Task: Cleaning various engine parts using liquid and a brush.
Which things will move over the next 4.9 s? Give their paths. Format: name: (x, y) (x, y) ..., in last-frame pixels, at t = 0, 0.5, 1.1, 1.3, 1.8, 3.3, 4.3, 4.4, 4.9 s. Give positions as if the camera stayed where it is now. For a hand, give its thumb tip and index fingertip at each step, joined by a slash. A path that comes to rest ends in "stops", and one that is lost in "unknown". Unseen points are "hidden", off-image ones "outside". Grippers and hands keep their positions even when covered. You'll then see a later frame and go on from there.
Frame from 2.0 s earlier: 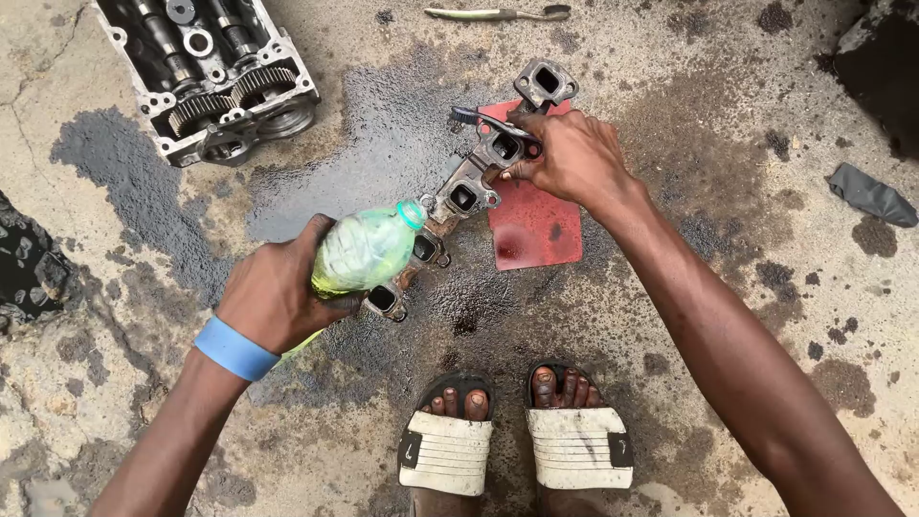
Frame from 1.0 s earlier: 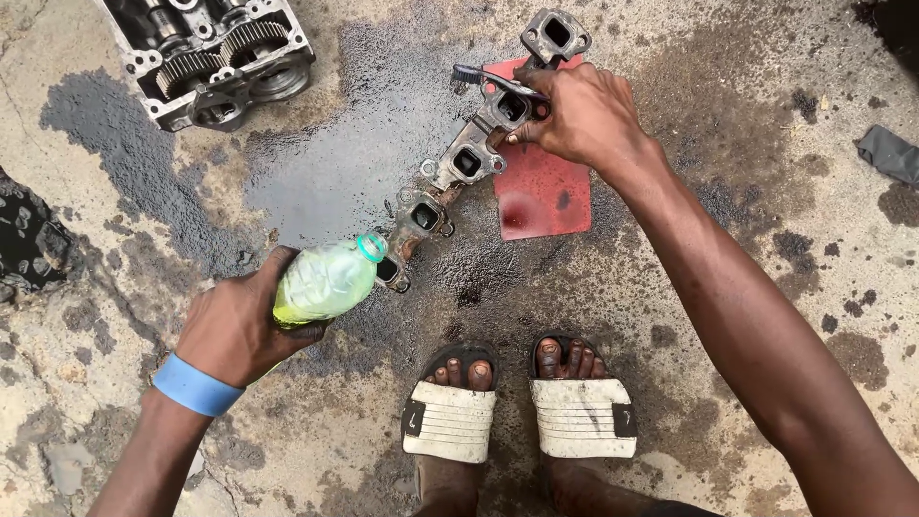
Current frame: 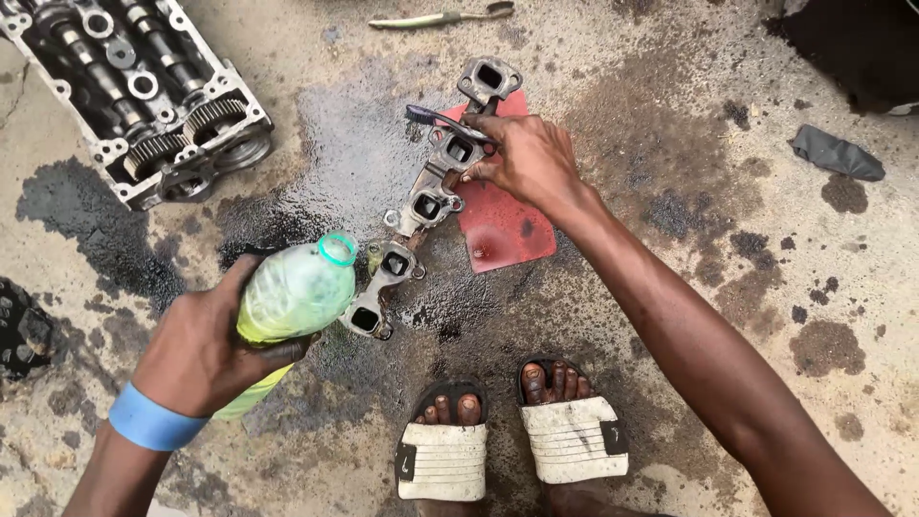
plastic bottle of yellow-green liquid: (287, 306) (345, 204) (347, 197) (354, 169) (379, 126) (111, 326) (157, 328) stops
metal exhaust manifold: (429, 200) (431, 205) (435, 207) (437, 208) (439, 213) (429, 209) (431, 223) (430, 219) (432, 226)
dark toothbrush with purple head: (449, 124) (447, 126) (451, 129) (465, 136) (466, 143) hidden (439, 235) (457, 204) (472, 203)
left hand: (306, 347)/(262, 254) (358, 243)/(329, 150) (357, 239)/(337, 149) (367, 208)/(342, 107) (386, 170)/(374, 61) (176, 331)/(79, 365) (371, 334)/(377, 318) (369, 335)/(375, 329) (347, 310)/(370, 317)
right hand: (475, 172)/(473, 118) (476, 174)/(477, 125) (476, 178)/(476, 128) (478, 183)/(477, 131) (487, 182)/(477, 132) (469, 179)/(469, 133) (489, 253)/(457, 222) (504, 243)/(471, 219) (513, 247)/(485, 233)

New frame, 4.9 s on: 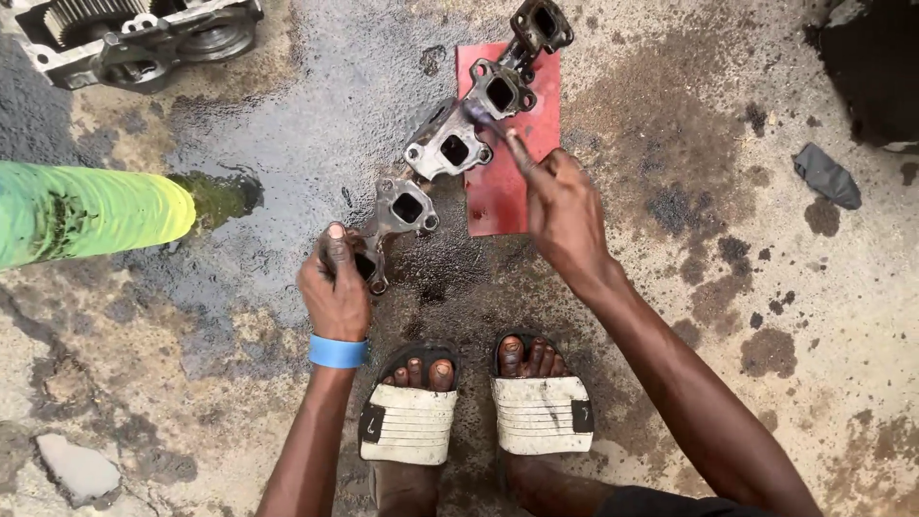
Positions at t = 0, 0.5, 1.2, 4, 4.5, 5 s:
metal exhaust manifold: (451, 148) (454, 145) (448, 146) (464, 74) (466, 63) (433, 94)
dark toothbrush with purple head: (498, 131) (515, 146) (534, 122) hidden hidden (571, 49)
left hand: (341, 228)/(358, 239) (329, 220)/(358, 240) (316, 216)/(337, 254) (319, 163)/(354, 197) (322, 158)/(357, 199) (302, 191)/(329, 225)
right hand: (533, 189)/(505, 168) (534, 200)/(513, 175) (564, 157)/(548, 154) unknown

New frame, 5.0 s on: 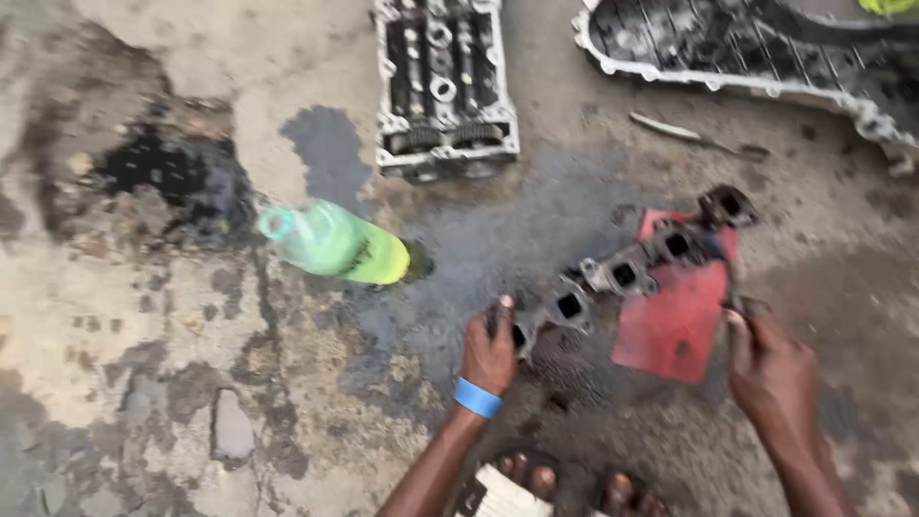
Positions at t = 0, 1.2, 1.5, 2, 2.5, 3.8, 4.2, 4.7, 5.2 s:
metal exhaust manifold: (622, 274) (651, 281) (656, 277) (652, 279) (665, 282) (665, 294) (684, 298) (671, 279) (692, 310)
dark toothbrush with purple head: (729, 280) (580, 371) (599, 343) (620, 327) (585, 334) (670, 356) (700, 355) (700, 373) (699, 398)
left hand: (510, 302)/(506, 333) (490, 308)/(497, 330) (503, 313)/(504, 313) (494, 313)/(507, 339) (517, 323)/(510, 311) (516, 316)/(528, 322) (536, 315)/(553, 326) (529, 298)/(552, 320) (562, 318)/(563, 344)
right hand: (737, 323)/(738, 313) (632, 418)/(608, 394) (642, 390)/(620, 383) (662, 375)/(639, 367) (649, 373)/(629, 365) (669, 381)/(666, 380) (704, 360)/(699, 359) unknown

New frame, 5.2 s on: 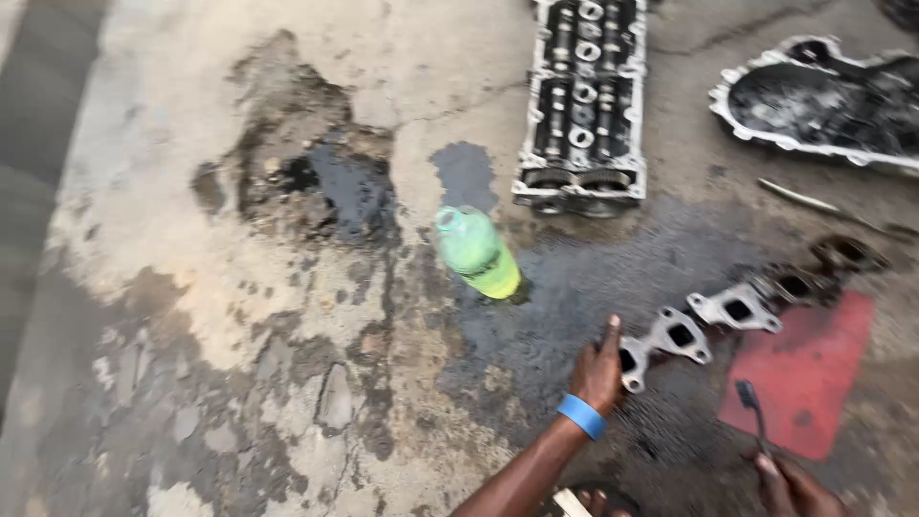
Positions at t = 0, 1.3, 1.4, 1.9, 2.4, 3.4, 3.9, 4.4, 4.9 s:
metal exhaust manifold: (738, 309) outside outside outside outside outside outside outside outside
dark toothbrush with purple head: (757, 419) outside outside outside outside outside outside outside outside
red rectangular sheet: (798, 369) (798, 369) (798, 369) (798, 369) (798, 369) (835, 440) (795, 395) (895, 388) (912, 396)
right hand: (756, 461)/(756, 457) outside outside outside outside outside outside outside outside

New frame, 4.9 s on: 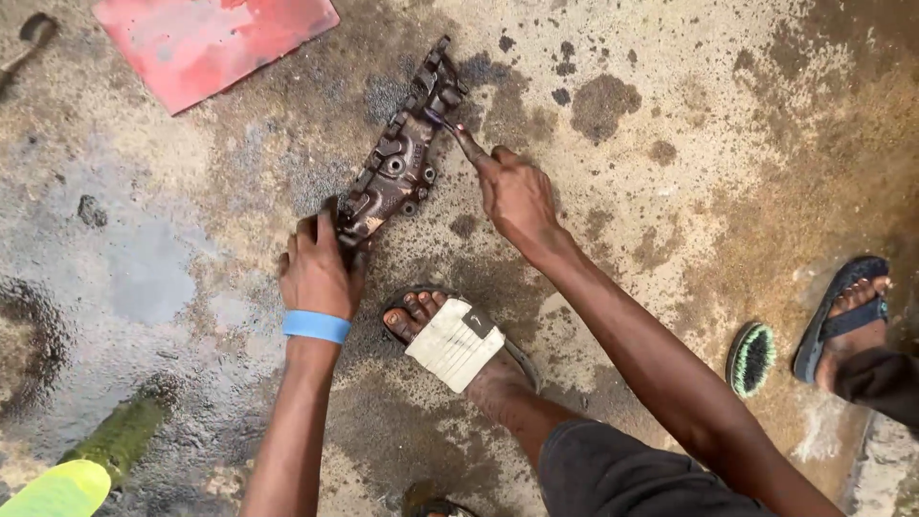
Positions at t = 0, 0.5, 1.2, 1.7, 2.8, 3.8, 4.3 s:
metal exhaust manifold: (395, 165) (393, 169) (402, 161) (407, 155) (407, 154) (388, 143) (383, 151)
dark toothbrush with purple head: (452, 131) (454, 143) (421, 186) (423, 177) (402, 218) (442, 65) (435, 72)
right hand: (489, 183)/(458, 156) (485, 187)/(459, 168) (489, 218)/(459, 199) (469, 238)/(446, 228) (476, 233)/(439, 206) (503, 94)/(486, 92) (510, 113)/(475, 92)

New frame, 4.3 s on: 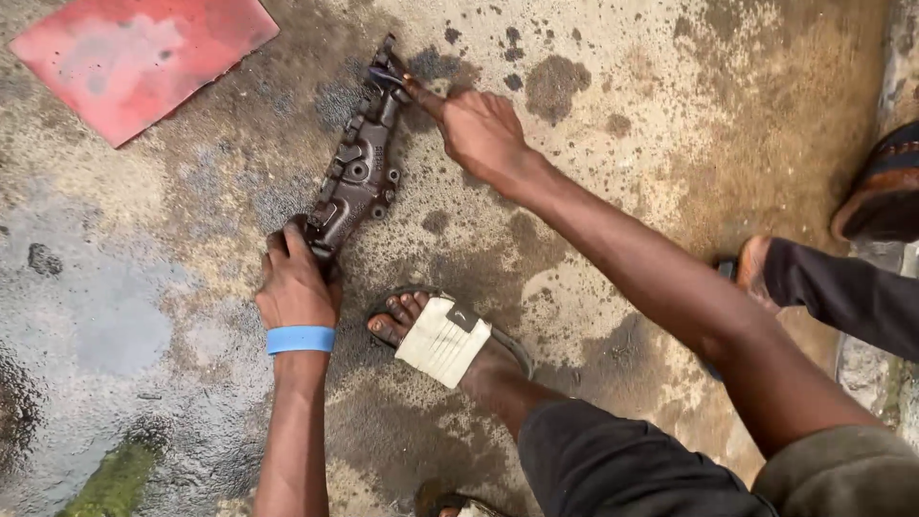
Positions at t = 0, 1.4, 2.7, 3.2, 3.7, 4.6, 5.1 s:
metal exhaust manifold: (356, 169) (360, 146) (356, 166) (364, 183) (358, 183) (360, 173) (349, 151)
dark toothbrush with purple head: (398, 80) (431, 65) (384, 163) (389, 194) (380, 184) (377, 222) (311, 241)
left hand: (331, 276)/(292, 226) (327, 263)/(292, 215) (309, 260)/(302, 231) (324, 289)/(298, 248) (335, 293)/(292, 239) (331, 295)/(281, 247) (322, 293)/(265, 257)
right hand: (478, 116)/(440, 96) (483, 127)/(456, 75) (444, 235)/(410, 206) (438, 211)/(397, 195) (467, 210)/(403, 191) (452, 227)/(408, 218) (386, 251)/(358, 246)

